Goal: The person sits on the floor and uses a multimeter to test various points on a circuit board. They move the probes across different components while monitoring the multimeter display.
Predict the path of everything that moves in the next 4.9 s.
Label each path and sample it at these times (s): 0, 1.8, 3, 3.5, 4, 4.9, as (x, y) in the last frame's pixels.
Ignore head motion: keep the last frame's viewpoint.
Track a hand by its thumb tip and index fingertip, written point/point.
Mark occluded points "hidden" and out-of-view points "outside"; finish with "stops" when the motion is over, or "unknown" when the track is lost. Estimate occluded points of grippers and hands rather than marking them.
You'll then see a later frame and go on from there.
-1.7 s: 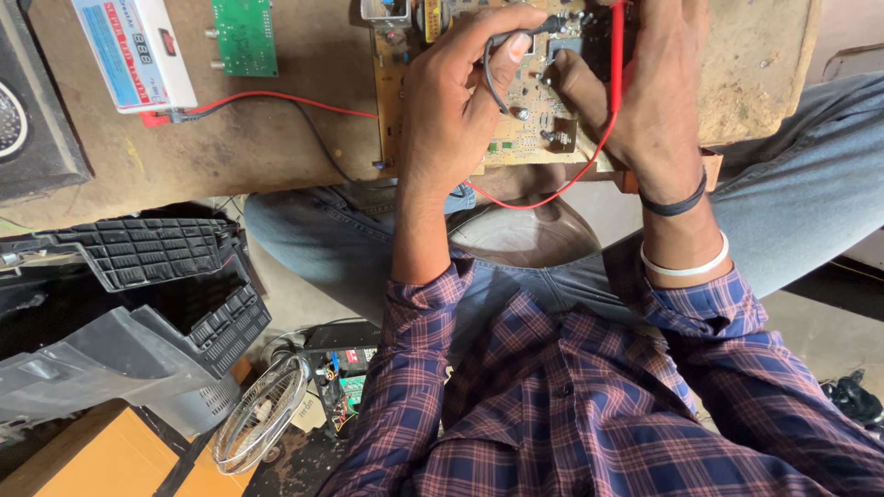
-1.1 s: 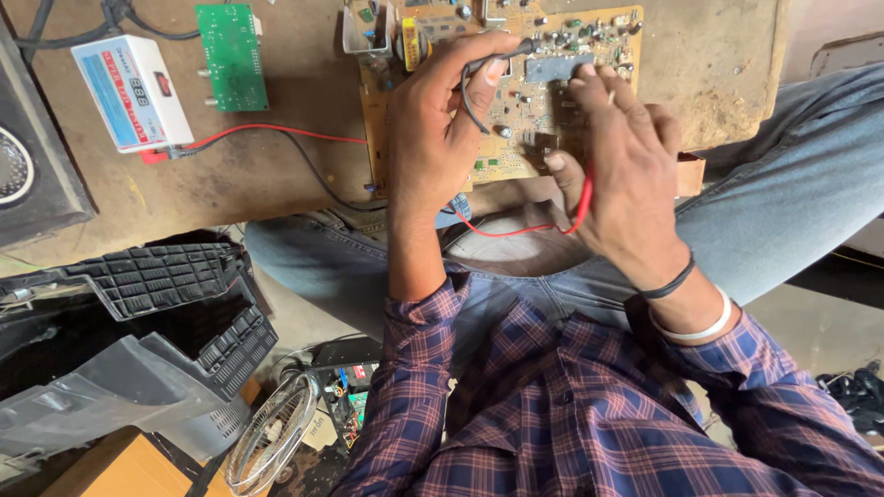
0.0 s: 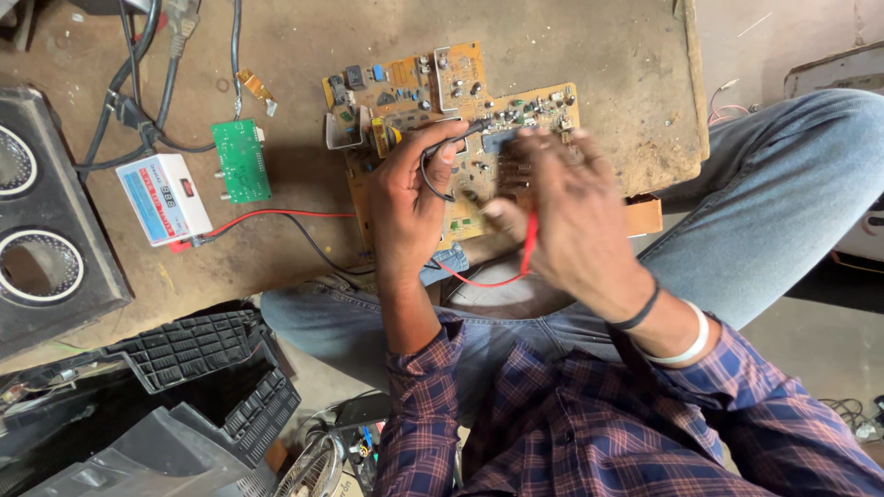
red test probe: (530, 237) hidden hidden hidden hidden (672, 178)
black test probe: (457, 135) hidden hidden hidden hidden (442, 241)
left hand: (451, 146)/(458, 126) (454, 113)/(469, 82) unknown
right hand: (482, 211)/(526, 136) (498, 128)/(497, 79) (522, 153)/(518, 132) (520, 150)/(514, 123) (508, 165)/(502, 136) (666, 166)/(638, 125)

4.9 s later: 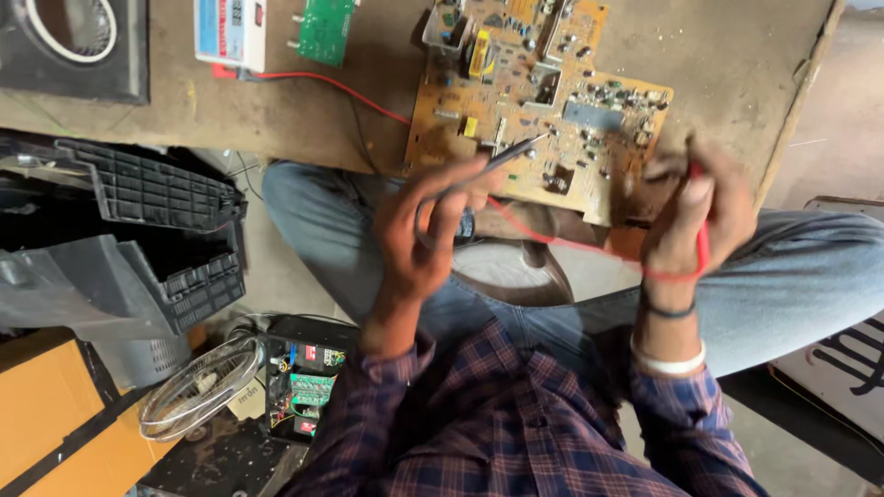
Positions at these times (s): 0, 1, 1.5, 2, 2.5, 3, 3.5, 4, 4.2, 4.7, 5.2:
red test probe: (699, 200) (558, 291) (648, 304) (690, 343) (709, 356) (597, 244) (561, 129) (515, 133) (514, 133) (509, 136) (608, 145)
black test probe: (495, 162) (522, 230) (371, 267) (244, 298) (173, 334) outside (428, 22) (405, 33) (412, 51) (424, 57) (421, 59)
left hand: (458, 190)/(475, 160) (506, 288)/(509, 263) (430, 288)/(402, 271) (254, 313)/(252, 304) (198, 315)/(175, 316) outside (418, 30)/(430, 11) (409, 31)/(425, 33) (424, 71)/(438, 56) (435, 74)/(439, 65) (432, 78)/(439, 63)
right hand: (701, 185)/(692, 145) (530, 309)/(566, 269) (629, 266)/(637, 260) (672, 308)/(686, 286) (673, 320)/(696, 306) (575, 209)/(588, 181) (548, 128)/(560, 115) (507, 126)/(506, 110) (500, 133)/(497, 116) (495, 134)/(489, 114) (591, 132)/(608, 127)

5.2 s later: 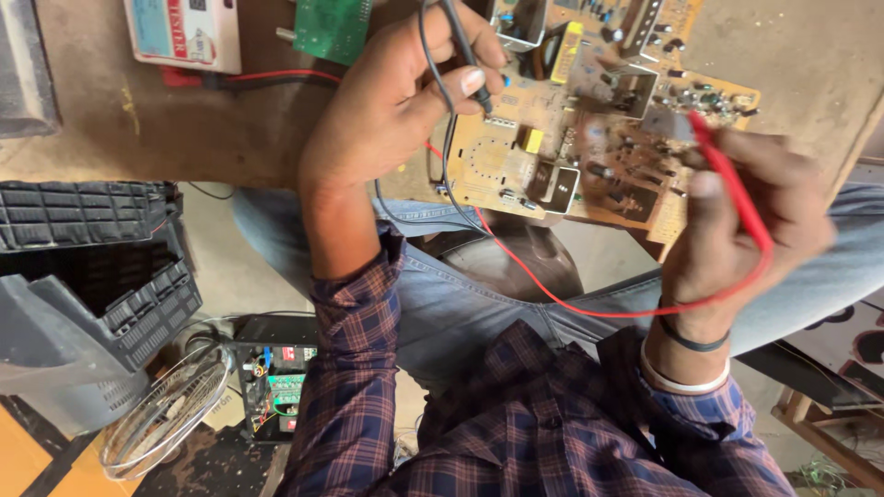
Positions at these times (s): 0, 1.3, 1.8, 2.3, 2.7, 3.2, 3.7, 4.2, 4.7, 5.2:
red test probe: (724, 173) (654, 146) (649, 145) (632, 139) (630, 139) (619, 135) (614, 132) (618, 134) (607, 150) (604, 150)
right hand: (707, 158)/(718, 147) (631, 140)/(633, 141) (628, 140)/(627, 142) (605, 133)/(616, 119) (608, 141)/(614, 110) (609, 132)/(604, 105) (604, 129)/(599, 110) (611, 133)/(604, 113) (602, 148)/(599, 138) (599, 147)/(597, 147)

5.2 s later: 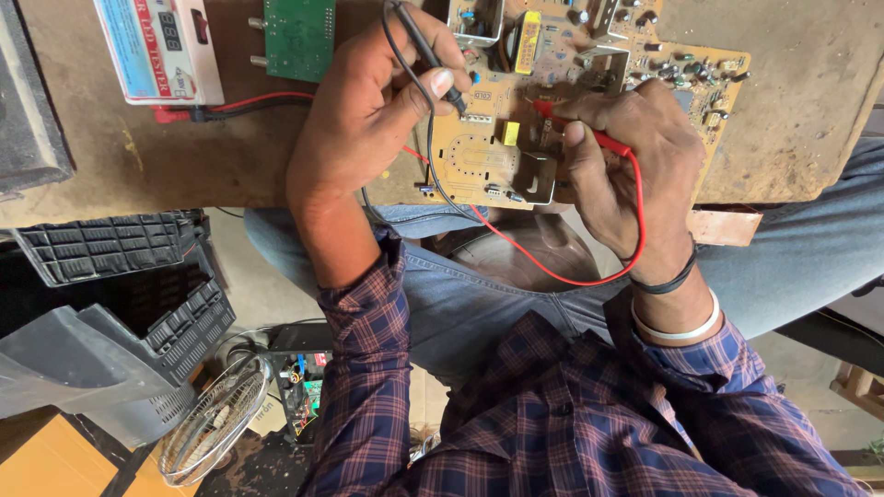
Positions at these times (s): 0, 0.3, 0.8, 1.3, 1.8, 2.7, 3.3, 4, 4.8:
red test probe: (583, 130) (580, 131) (577, 139) (560, 131) (603, 138) (631, 142) (592, 260) (623, 261) (605, 182)
black test probe: (432, 59) (432, 59) (431, 61) (411, 33) (411, 33) (416, 38) (412, 41) (417, 42) (420, 44)
left hand: (449, 75)/(450, 59) (449, 73)/(450, 60) (449, 79)/(450, 60) (425, 38)/(425, 35) (422, 35)/(420, 17) (422, 36)/(418, 22) (417, 43)/(410, 35) (421, 37)/(416, 29) (425, 42)/(420, 37)
right hand: (577, 128)/(576, 128) (572, 131)/(571, 128) (565, 134)/(559, 117) (554, 139)/(555, 116) (603, 139)/(600, 129) (650, 143)/(647, 142) (596, 261)/(586, 235) (602, 242)/(609, 229) (568, 186)/(580, 187)

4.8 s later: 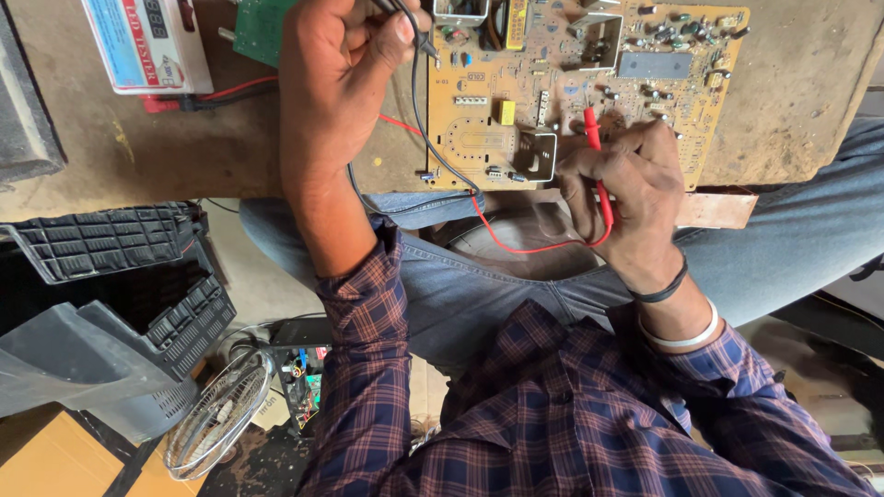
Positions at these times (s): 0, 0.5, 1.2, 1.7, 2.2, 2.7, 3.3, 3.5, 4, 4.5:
red test probe: (598, 163) (610, 157) (591, 157) (608, 153) (636, 179) (490, 109) (492, 98) (498, 101) (719, 173) (735, 115)
black test probe: (406, 23) (407, 24) (410, 28) (407, 24) (406, 11) outside outside outside (379, 3) (374, 11)
left hand: (411, 20)/(406, 17) (409, 18)/(407, 19) (408, 19)/(406, 19) (398, 14)/(394, 16) (409, 10)/(412, 2) (414, 11)/(414, 1) (415, 9)/outside (410, 11)/(407, 1) (407, 19)/(405, 9) (399, 27)/(391, 10)
right hand: (562, 169)/(573, 169) (574, 166)/(580, 164) (565, 173)/(570, 170) (573, 165)/(584, 163) (696, 227)/(634, 130) (487, 111)/(482, 98) (498, 104)/(488, 90) (494, 100)/(484, 90) (697, 142)/(727, 137) (730, 110)/(702, 102)

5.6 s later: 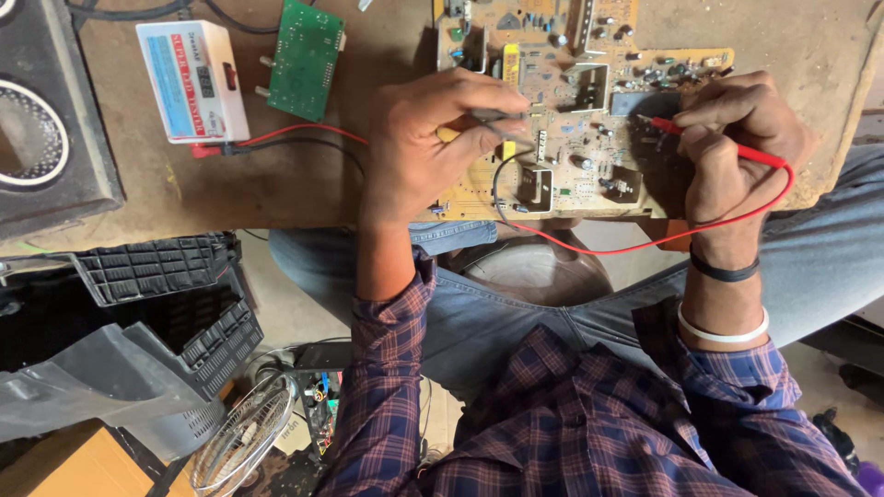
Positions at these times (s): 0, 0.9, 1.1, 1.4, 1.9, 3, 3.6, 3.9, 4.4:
red test probe: (716, 142) (601, 161) (599, 161) (596, 158) (597, 159) (598, 158) (598, 156) (705, 130) (691, 150)
black test probe: (483, 119) (503, 135) (502, 135) (504, 134) (504, 131) (362, 65) (364, 59) (370, 62) (529, 146)
left hand: (512, 129)/(512, 104) (528, 146)/(526, 122) (528, 143)/(526, 122) (532, 141)/(523, 118) (529, 140)/(522, 116) (337, 98)/(371, 42) (322, 102)/(367, 39) (321, 98)/(365, 44) (503, 165)/(531, 129)
right hand: (705, 137)/(689, 130) (591, 177)/(574, 137) (589, 178)/(569, 135) (588, 172)/(564, 131) (590, 170)/(566, 128) (594, 173)/(571, 134) (595, 170)/(571, 134) (688, 134)/(693, 107) (668, 131)/(676, 118)

